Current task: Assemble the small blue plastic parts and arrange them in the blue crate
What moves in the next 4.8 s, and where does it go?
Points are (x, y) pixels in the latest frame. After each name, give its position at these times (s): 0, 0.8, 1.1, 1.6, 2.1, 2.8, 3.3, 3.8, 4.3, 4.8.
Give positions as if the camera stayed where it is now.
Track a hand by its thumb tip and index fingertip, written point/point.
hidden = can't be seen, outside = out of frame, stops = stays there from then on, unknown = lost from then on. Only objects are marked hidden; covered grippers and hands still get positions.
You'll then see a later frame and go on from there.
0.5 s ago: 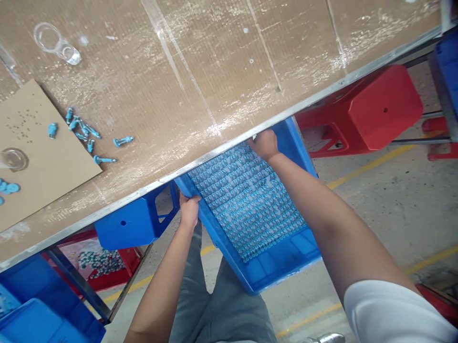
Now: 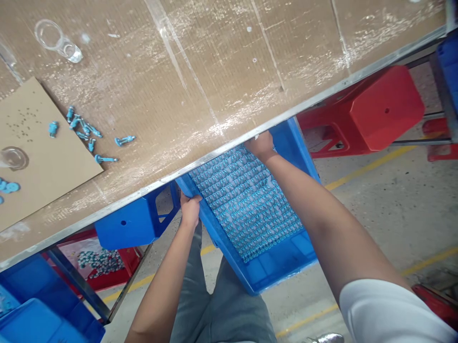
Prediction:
left hand: (200, 198)/(194, 184) (200, 197)/(192, 184) (200, 197)/(192, 183) (200, 197)/(192, 183) (201, 197)/(192, 182) (198, 195)/(177, 183) (231, 166)/(234, 157) (238, 155)/(237, 152) (231, 157)/(230, 152) (229, 160)/(228, 156)
right hand: (245, 138)/(248, 130) (256, 146)/(254, 141) (253, 145)/(249, 142) (241, 153)/(238, 150) (240, 153)/(238, 151) (251, 152)/(248, 149) (248, 159)/(245, 154) (245, 159)/(241, 157) (245, 153)/(242, 149) (240, 154)/(236, 152)

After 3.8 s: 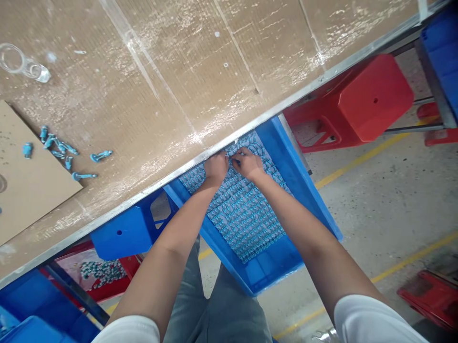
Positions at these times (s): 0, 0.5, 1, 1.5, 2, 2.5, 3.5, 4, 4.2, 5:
left hand: (226, 157)/(226, 154) (219, 160)/(218, 155) (218, 163)/(217, 158) (222, 161)/(220, 156) (230, 154)/(228, 151) (231, 153)/(229, 151) (225, 152)/(223, 149) (229, 155)/(228, 151) (229, 154)/(228, 151) (226, 152)/(227, 149)
right hand: (234, 160)/(230, 159) (233, 155)/(230, 151) (229, 156)/(226, 154) (240, 148)/(238, 141) (243, 145)/(241, 142) (242, 145)/(242, 142) (241, 147)/(240, 145) (239, 149)/(240, 146) (238, 150)/(236, 145) (244, 149)/(240, 144)

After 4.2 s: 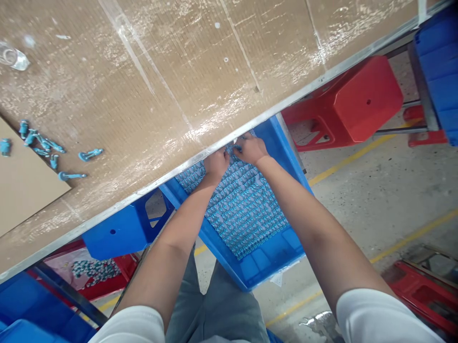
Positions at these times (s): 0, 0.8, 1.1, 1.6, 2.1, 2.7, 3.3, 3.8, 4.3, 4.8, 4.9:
left hand: (226, 153)/(225, 149) (223, 151)/(224, 148) (217, 165)/(219, 161) (230, 161)/(229, 156) (231, 159)/(229, 159) (223, 165)/(223, 159) (212, 186)/(214, 180) (217, 181)/(216, 175) (213, 173)/(213, 167) stops
right hand: (235, 148)/(233, 143) (241, 148)/(237, 143) (246, 158)/(243, 154) (239, 156)/(235, 154) (237, 156)/(234, 154) (235, 164)/(235, 160) (235, 167)/(232, 163) (230, 170)/(227, 166) (229, 166)/(226, 160) (220, 170)/(217, 165) (218, 171)/(216, 166)

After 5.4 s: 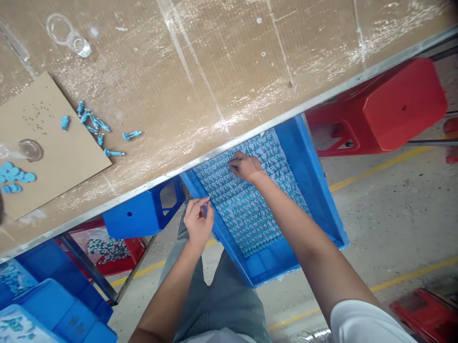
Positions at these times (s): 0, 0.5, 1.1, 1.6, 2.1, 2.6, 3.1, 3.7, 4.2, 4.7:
left hand: (208, 205)/(209, 199) (199, 210)/(200, 204) (196, 213)/(197, 206) (194, 212)/(195, 207) (190, 215)/(191, 209) stops
right hand: (232, 167)/(228, 165) (226, 169)/(225, 167) (223, 171)/(222, 166) (223, 171)/(222, 170) (221, 172)/(220, 170) (222, 172)/(220, 171) (255, 168)/(254, 163) (238, 163)/(238, 160) stops

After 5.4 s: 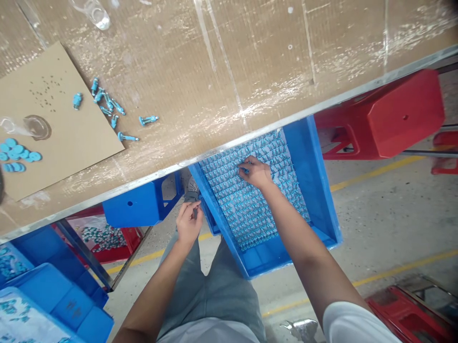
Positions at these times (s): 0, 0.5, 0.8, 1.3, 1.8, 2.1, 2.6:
white paper tag: (285, 275) (285, 275) (285, 275) (285, 275) (285, 275) (304, 287) (304, 284)
left hand: (198, 208)/(200, 202) (198, 209)/(200, 202) (198, 209)/(200, 202) (198, 208)/(200, 202) (204, 203)/(202, 195) (238, 197)/(241, 191) (245, 181)/(244, 177)
right hand: (241, 169)/(239, 167) (240, 169)/(237, 166) (239, 169)/(236, 168) (239, 170)/(236, 167) (311, 227)/(317, 221) (304, 263)/(313, 256) (296, 279)/(306, 275)

